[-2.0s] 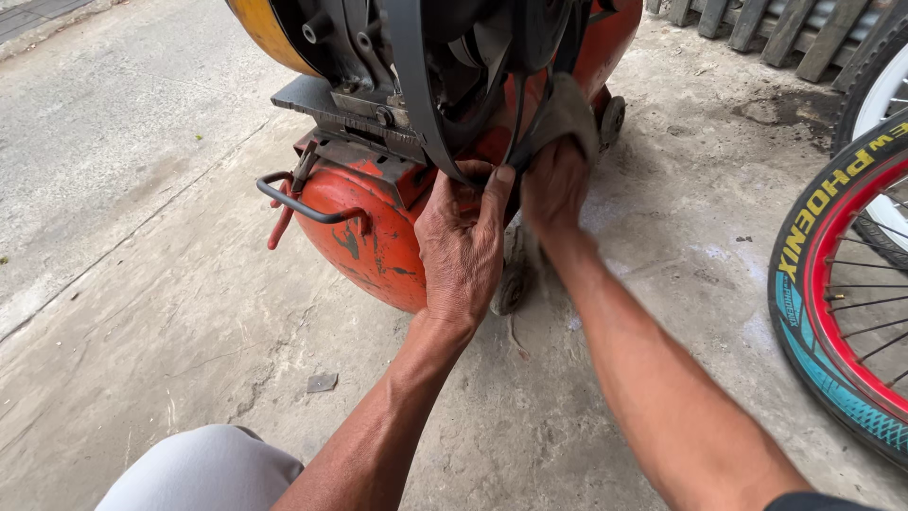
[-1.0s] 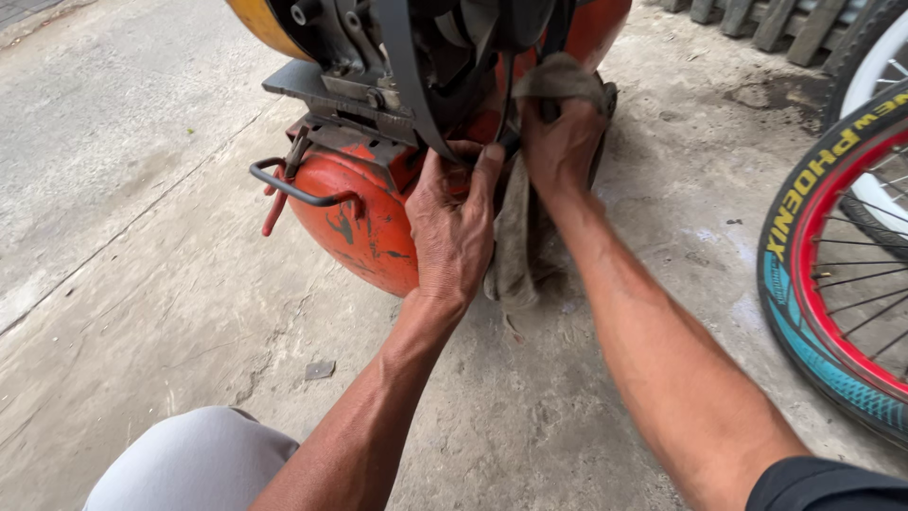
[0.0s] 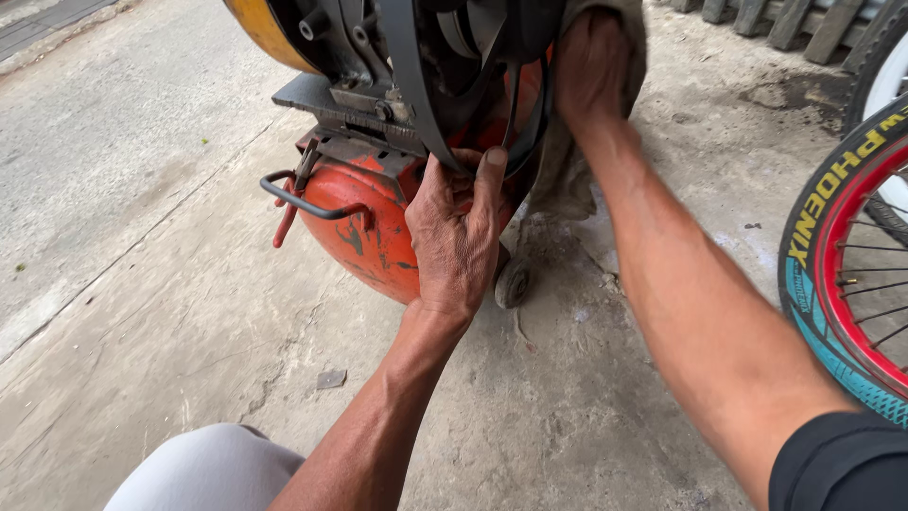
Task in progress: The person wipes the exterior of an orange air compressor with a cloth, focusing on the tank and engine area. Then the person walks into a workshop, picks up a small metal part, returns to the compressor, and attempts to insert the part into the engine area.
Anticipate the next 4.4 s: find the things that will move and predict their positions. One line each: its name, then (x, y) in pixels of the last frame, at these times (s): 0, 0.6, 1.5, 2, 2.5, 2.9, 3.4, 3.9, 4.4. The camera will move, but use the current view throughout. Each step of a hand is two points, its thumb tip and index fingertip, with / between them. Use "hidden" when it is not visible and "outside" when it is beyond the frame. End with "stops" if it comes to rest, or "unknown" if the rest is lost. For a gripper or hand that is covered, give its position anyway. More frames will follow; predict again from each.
gray cleaning cloth: (589, 121) (585, 109) (525, 165) (558, 171) (547, 160) (541, 161) (548, 150) (579, 134) (551, 150)
left hand: (497, 155)/(488, 169) (496, 155)/(487, 165) (487, 151)/(474, 149) stops
right hand: (581, 18)/(577, 29) (570, 66)/(572, 46) (534, 118)/(517, 151) (548, 110)/(552, 137) (553, 111)/(558, 95) (538, 148)/(526, 178) (554, 105)/(544, 100) (587, 24)/(579, 18) (566, 78)/(561, 72)

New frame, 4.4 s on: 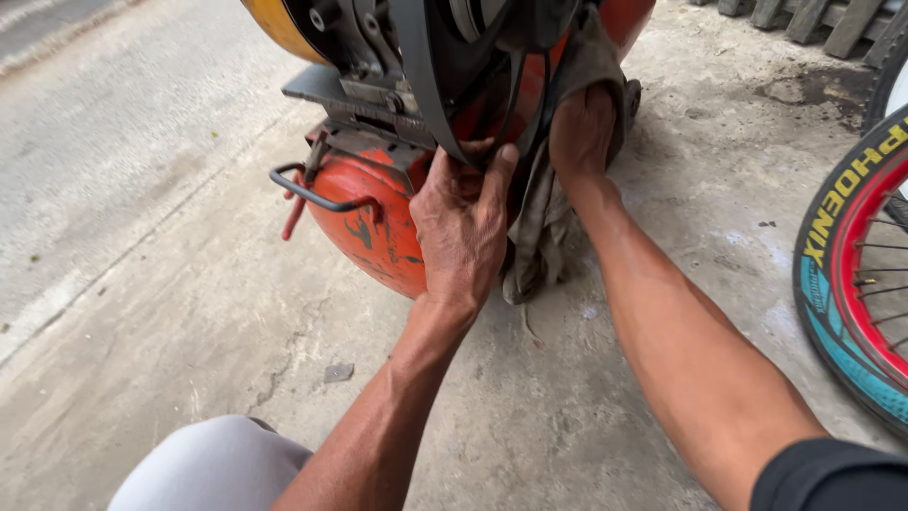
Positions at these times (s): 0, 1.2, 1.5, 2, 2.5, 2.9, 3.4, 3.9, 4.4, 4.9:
gray cleaning cloth: (565, 142) (580, 123) (614, 122) (616, 121) (566, 142) (566, 64) (565, 132) (561, 189) (570, 164) (562, 210)
left hand: (509, 147)/(495, 144) (502, 144)/(486, 126) (510, 146)/(494, 136) (502, 144)/(489, 136) (506, 151)/(492, 142) (505, 157)/(489, 146) (509, 159)/(493, 140) (517, 152)/(503, 141) (504, 138)/(493, 131) (505, 144)/(491, 135)
right hand: (581, 68)/(575, 62) (548, 94)/(525, 117) (564, 36)/(556, 54) (573, 43)/(560, 66) outside/(580, 7) (543, 68)/(537, 79) (532, 117)/(533, 120) (570, 69)/(585, 80) (547, 112)/(549, 107) (560, 114)/(557, 126)

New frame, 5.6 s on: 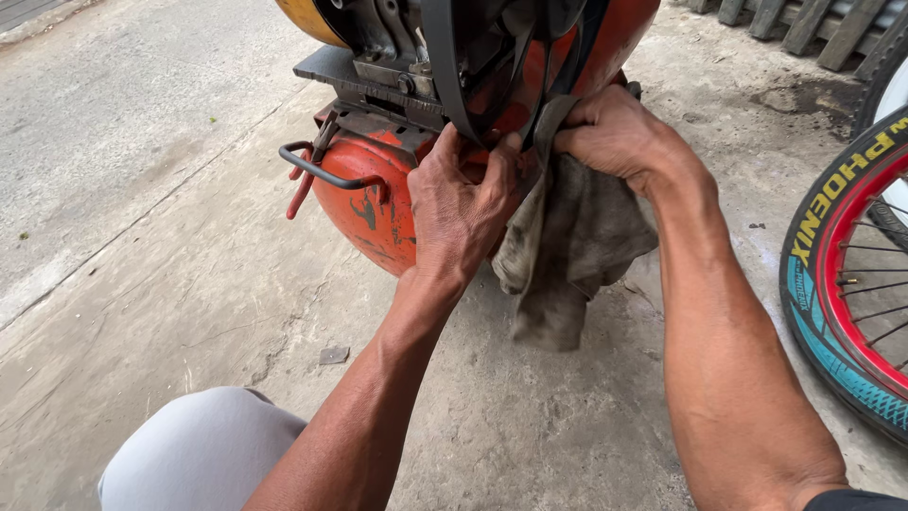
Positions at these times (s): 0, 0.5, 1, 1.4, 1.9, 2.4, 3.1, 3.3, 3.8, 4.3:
gray cleaning cloth: (567, 227) (558, 175) (549, 192) (481, 296) (537, 229) (543, 204) (570, 224) (555, 209) (553, 227) (537, 220)
left hand: (510, 141)/(498, 135) (510, 145)/(497, 131) (494, 115)/(469, 120) (490, 126)/(478, 133) (493, 129)/(484, 137) (495, 144)/(486, 140) (492, 135)/(486, 138) (493, 131)/(483, 133) (493, 133)/(485, 119) (492, 136)/(482, 122)
right hand: (560, 146)/(554, 143) (587, 57)/(589, 51) (562, 99)/(551, 100) (517, 124)/(505, 131) (541, 127)/(549, 140) (549, 80)/(534, 86) (574, 52)/(560, 59) (563, 109)/(575, 96) (560, 115)/(576, 90) (567, 97)/(583, 65)

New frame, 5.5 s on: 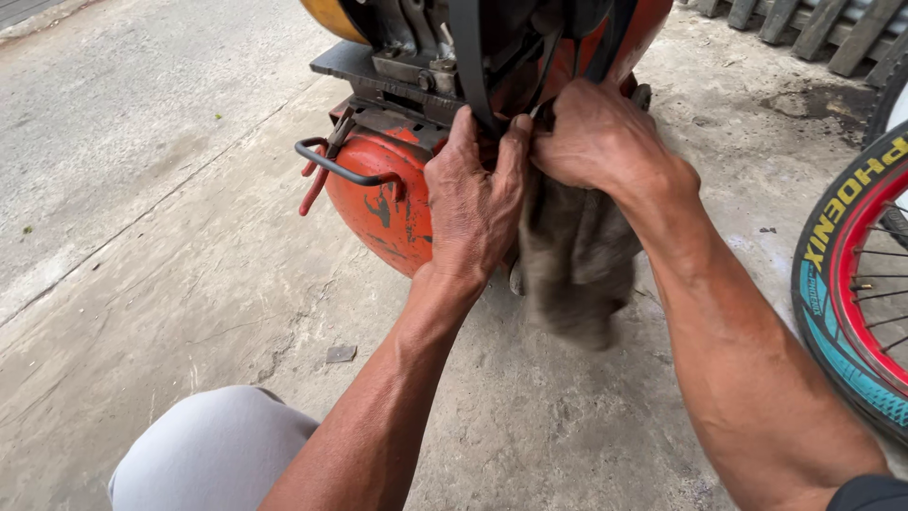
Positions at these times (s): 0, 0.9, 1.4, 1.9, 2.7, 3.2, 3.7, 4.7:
gray cleaning cloth: (575, 248) (609, 155) (596, 215) (597, 202) (600, 174) (618, 226) (517, 180) (444, 172)
left hand: (525, 117)/(513, 114) (521, 119)/(509, 128) (520, 113)/(506, 124) (522, 115)/(503, 125) (558, 162)/(527, 156) (592, 174)/(588, 214) (503, 194)/(495, 171) (440, 188)/(416, 161)
right hand: (553, 139)/(566, 145) (636, 53)/(618, 39) (626, 36)/(615, 35) unknown

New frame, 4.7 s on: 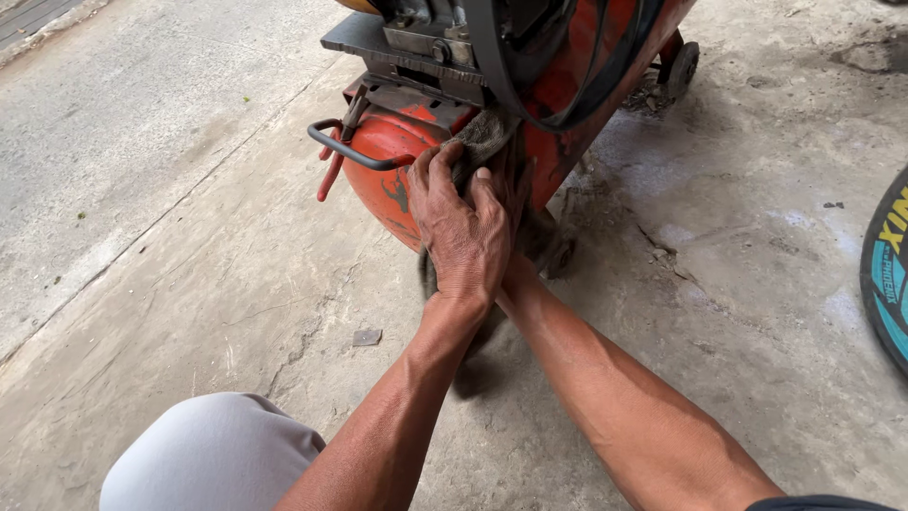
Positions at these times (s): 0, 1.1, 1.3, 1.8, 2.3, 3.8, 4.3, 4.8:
gray cleaning cloth: (490, 156) (606, 161) (624, 146) (627, 141) (633, 172) (679, 86) (673, 82) (623, 147)
left hand: (480, 174)/(457, 144) (563, 178)/(559, 139) (558, 179)/(563, 141) (561, 179)/(556, 138) (573, 182)/(564, 140) (579, 180)/(574, 145) (600, 179)/(588, 142) (590, 178)/(582, 140)
right hand: (444, 195)/(472, 146) (525, 136)/(546, 104) (550, 109)/(565, 80) (556, 128)/(587, 97) (529, 171)/(554, 130) (619, 50)/(639, 22) (630, 99)/(655, 78) (576, 152)/(592, 133)

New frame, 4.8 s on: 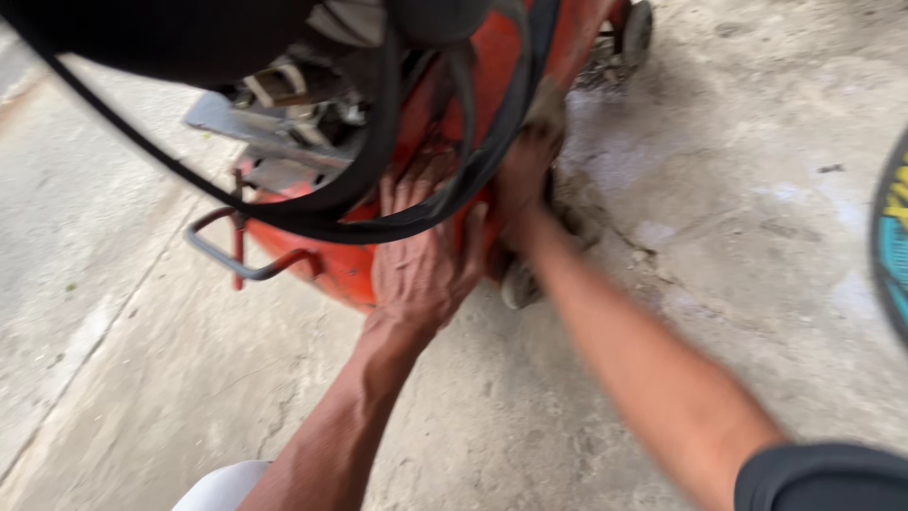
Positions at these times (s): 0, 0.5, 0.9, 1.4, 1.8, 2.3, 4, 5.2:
gray cleaning cloth: (546, 128) (531, 228) (541, 194) (538, 145) (536, 126) (534, 136) (585, 82) (536, 155)
left hand: (478, 204)/(460, 161) (475, 197)/(457, 153) (463, 197)/(458, 159) (464, 188)/(443, 144) (469, 191)/(441, 138) (478, 194)/(447, 139) (485, 156)/(453, 118) (470, 214)/(424, 149)
right hand: (497, 141)/(512, 116) (450, 227)/(480, 203) (467, 182)/(487, 145) (439, 161)/(456, 104) (436, 155)/(448, 106) (426, 179)/(442, 118) outside (448, 148)/(468, 106)

